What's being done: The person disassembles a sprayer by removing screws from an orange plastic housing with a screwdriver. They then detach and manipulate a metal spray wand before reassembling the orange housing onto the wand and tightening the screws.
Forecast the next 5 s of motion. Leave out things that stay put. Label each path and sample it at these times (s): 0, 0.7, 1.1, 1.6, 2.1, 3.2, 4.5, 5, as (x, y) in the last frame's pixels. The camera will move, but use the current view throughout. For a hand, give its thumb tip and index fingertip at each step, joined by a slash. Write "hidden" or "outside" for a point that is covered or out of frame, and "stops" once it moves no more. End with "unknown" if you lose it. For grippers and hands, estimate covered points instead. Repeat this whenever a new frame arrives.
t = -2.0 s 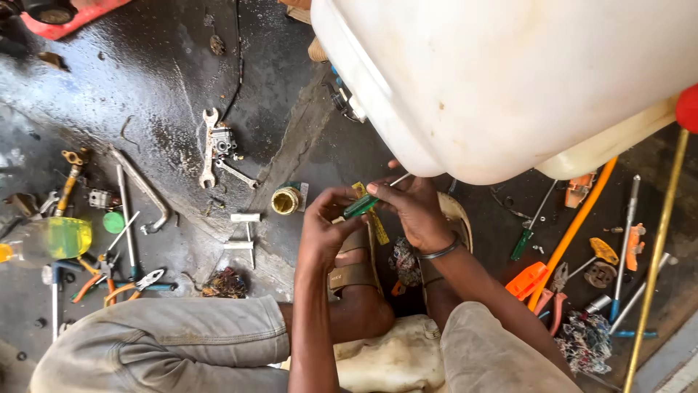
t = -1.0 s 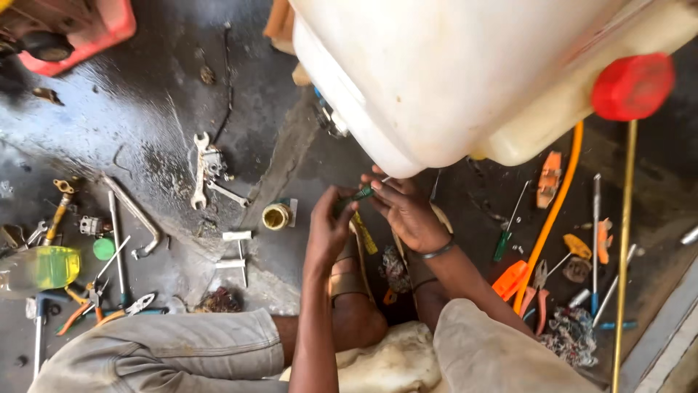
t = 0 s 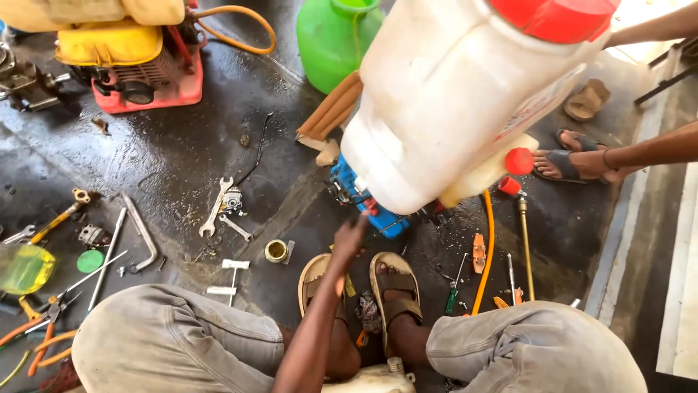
green-handled screwdriver: (369, 233) (378, 247) (385, 233) (382, 238) (381, 237) (380, 234) hidden (518, 341)
left hand: (366, 213)/(364, 225) (364, 232)/(374, 247) (382, 235)/(374, 245) (380, 233)/(387, 253) (384, 243)/(371, 248) (379, 238)/(373, 242) (448, 275)/(449, 259) (472, 293)/(467, 290)
right hand: (479, 320)/(472, 317) (427, 236)/(440, 206) (421, 227)/(431, 198) (417, 224)/(427, 196) (417, 227)/(423, 199) (417, 230)/(430, 211) (442, 287)/(440, 271) (514, 336)/(507, 339)

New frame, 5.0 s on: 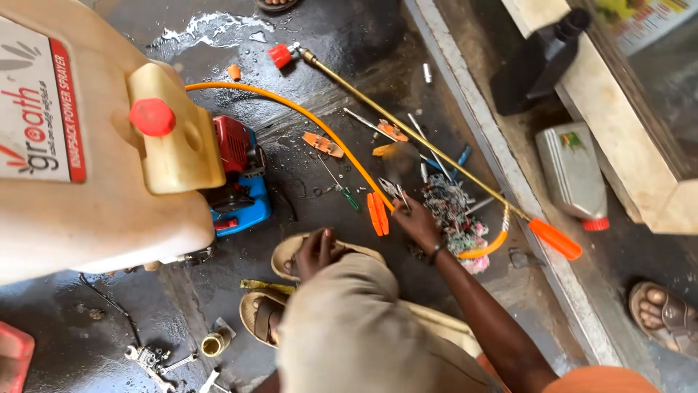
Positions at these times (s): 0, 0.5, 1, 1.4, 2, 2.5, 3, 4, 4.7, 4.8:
green-handled screwdriver: (402, 198) (386, 194) (382, 202) (381, 202) (377, 205) (372, 188) (352, 174) (352, 180) (355, 195) (354, 194)
orange plastic housing half: (373, 214) (376, 204) (361, 221) (361, 221) (363, 223) (369, 221) (370, 224) (366, 227) (354, 230) (355, 231)
orange plastic housing half: (382, 213) (382, 205) (367, 224) (367, 224) (370, 224) (376, 222) (376, 225) (373, 229) (360, 231) (362, 232)
left hand: (328, 233)/(328, 230) (360, 205)/(357, 201) (349, 210)/(361, 204) (354, 212)/(359, 208) (362, 217)/(360, 210) (365, 212)/(365, 208) (366, 215)/(366, 209) (345, 209)/(370, 210) (337, 209)/(352, 220) (339, 209)/(353, 220)
right hand: (395, 201)/(398, 204) (375, 220)/(387, 211) (385, 209)/(381, 196) (385, 209)/(383, 198) (380, 202)/(387, 213) (379, 179)/(387, 179) (353, 178)/(355, 175) (360, 185)/(356, 179) (362, 195)/(360, 192) (361, 197)/(359, 192)

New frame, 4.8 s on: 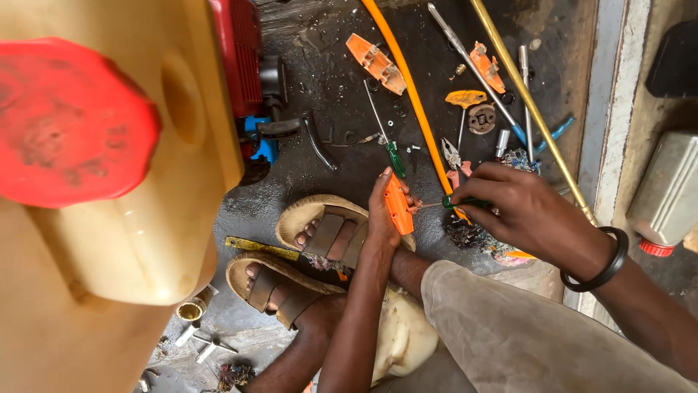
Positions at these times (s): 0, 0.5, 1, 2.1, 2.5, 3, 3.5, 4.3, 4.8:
green-handled screwdriver: (449, 202) (445, 197) (449, 195) (439, 198) (437, 181) (443, 192) (451, 202) (442, 198) (435, 195)
orange plastic housing half: (402, 202) (400, 200) (396, 197) (399, 201) (397, 199) (395, 200) (398, 200) (414, 189) (430, 162)
left hand: (382, 169)/(399, 190) (380, 169)/(396, 183) (366, 173)/(389, 182) (372, 170)/(393, 184) (372, 169)/(393, 184) (369, 169)/(391, 188) (366, 172)/(393, 188) (386, 170)/(400, 181) (374, 168)/(395, 179)
right hand: (464, 215)/(459, 202) (446, 221)/(441, 206) (448, 223)/(452, 195) (474, 220)/(439, 211) (459, 220)/(438, 209) (468, 202)/(455, 186) (457, 208)/(464, 191) (420, 205)/(416, 190) (438, 170)/(428, 168)

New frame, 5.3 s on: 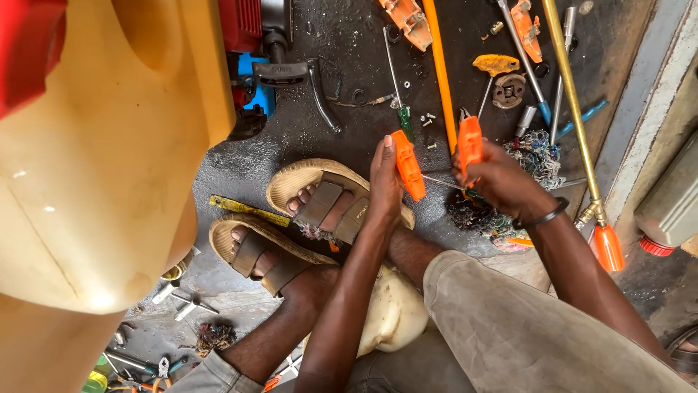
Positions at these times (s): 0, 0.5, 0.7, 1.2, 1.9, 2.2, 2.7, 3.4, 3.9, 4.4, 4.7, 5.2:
orange plastic housing half: (408, 165) (458, 163) (478, 152) (466, 149) (469, 150) (467, 150) (424, 165) (404, 157) (415, 166) (425, 166) (446, 170) (429, 183)
orange plastic housing half: (470, 147) (477, 155) (502, 150) (489, 145) (491, 148) (491, 150) (447, 162) (415, 180) (437, 169) (451, 169) (475, 159) (459, 176)
brass spray wand: (576, 114) (576, 114) (576, 114) (576, 114) (576, 114) (576, 114) (576, 114) (542, 50) (536, 90) (535, 81) (460, 85) (436, 103)
orange hose: (442, 74) (442, 74) (442, 74) (442, 74) (442, 74) (442, 74) (442, 74) (442, 74) outside outside outside (445, 16)
left hand: (384, 139)/(407, 144) (422, 148)/(431, 146) (419, 143)/(427, 129) (412, 136)/(418, 116) (421, 146)/(417, 121) (413, 150)/(411, 133) (419, 159)/(422, 139) (408, 154)/(414, 146) (426, 169)/(424, 138) (443, 165)/(436, 134) (461, 168)/(456, 139) (446, 175)/(448, 151)
right hand: (464, 174)/(458, 158) (452, 180)/(465, 150) (476, 172)/(476, 146) (463, 172)/(477, 138) (463, 174)/(477, 142) (459, 176)/(479, 139) (431, 180)/(445, 154) (563, 176)/(575, 174) (578, 253)/(559, 239) (554, 220)/(534, 189) (465, 201)/(475, 161) (465, 213)/(480, 164)

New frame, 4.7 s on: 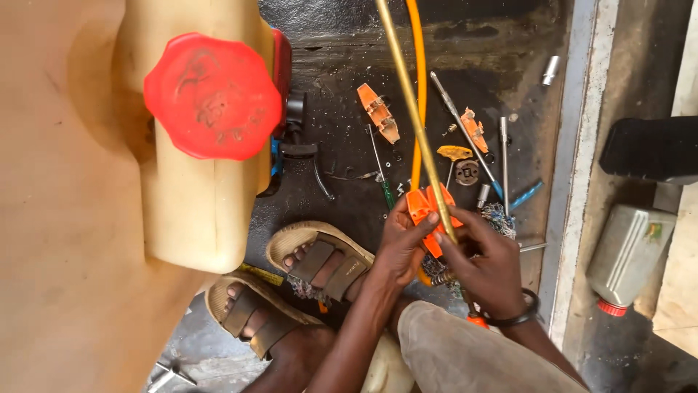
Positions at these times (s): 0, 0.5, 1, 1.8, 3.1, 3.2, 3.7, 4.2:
orange plastic housing half: (422, 219) (410, 230) (401, 228) (409, 232) (434, 220) (433, 219) (427, 222) (419, 230)
orange plastic housing half: (444, 210) (433, 222) (428, 228) (433, 222) (441, 217) (441, 215) (434, 218) (426, 228)
brass spray wand: (426, 153) (408, 165) (412, 174) (410, 176) (397, 173) (396, 171) (388, 174) (379, 174)
orange hose: (422, 98) (414, 110) (411, 123) (411, 120) (382, 155) (381, 155) (371, 153) (388, 135)
left hand: (434, 216)/(428, 195) (422, 221)/(423, 203) (424, 217)/(420, 199) (397, 205)/(426, 200) (425, 227)/(428, 199) (424, 228)/(429, 203) (419, 228)/(429, 205) (409, 238)/(424, 211)
right hand: (439, 241)/(444, 210) (440, 252)/(448, 213) (447, 265)/(441, 221) (456, 243)/(447, 211) (441, 242)/(450, 219) (440, 241)/(448, 213) (442, 243)/(442, 224) (467, 203)/(469, 200)

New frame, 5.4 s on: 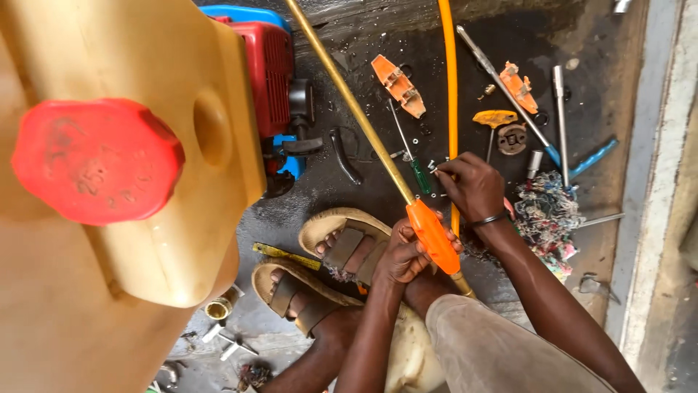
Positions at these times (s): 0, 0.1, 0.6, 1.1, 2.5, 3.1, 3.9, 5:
orange plastic housing half: (432, 237) (430, 236) (438, 237) (443, 233) (435, 239) (441, 237) (447, 228) (445, 230)
orange plastic housing half: (438, 234) (436, 233) (445, 231) (450, 225) (442, 236) (448, 234) (454, 225) (452, 227)
brass spray wand: (377, 147) (379, 150) (399, 152) (417, 166) (403, 173) (383, 138) (413, 156) (417, 162)
orange hose: (453, 98) (450, 102) (456, 107) (443, 104) (445, 101) (463, 88) (457, 114) (443, 118)
small silver screw: (434, 169) (437, 172) (436, 228) (432, 225) hidden hidden hidden hidden
left hand: (420, 246)/(439, 215) (421, 247)/(439, 217) (436, 253)/(442, 218) (445, 249)/(447, 213) (434, 253)/(442, 223) (438, 249)/(436, 213) (448, 240)/(442, 205) (441, 243)/(440, 207)
right hand: (440, 172)/(441, 169) (444, 175)/(446, 173) (440, 239)/(444, 230) (435, 236)/(443, 229) (503, 191)/(499, 188) (452, 204)/(455, 199) (464, 251)/(465, 236) (467, 261)/(468, 250)

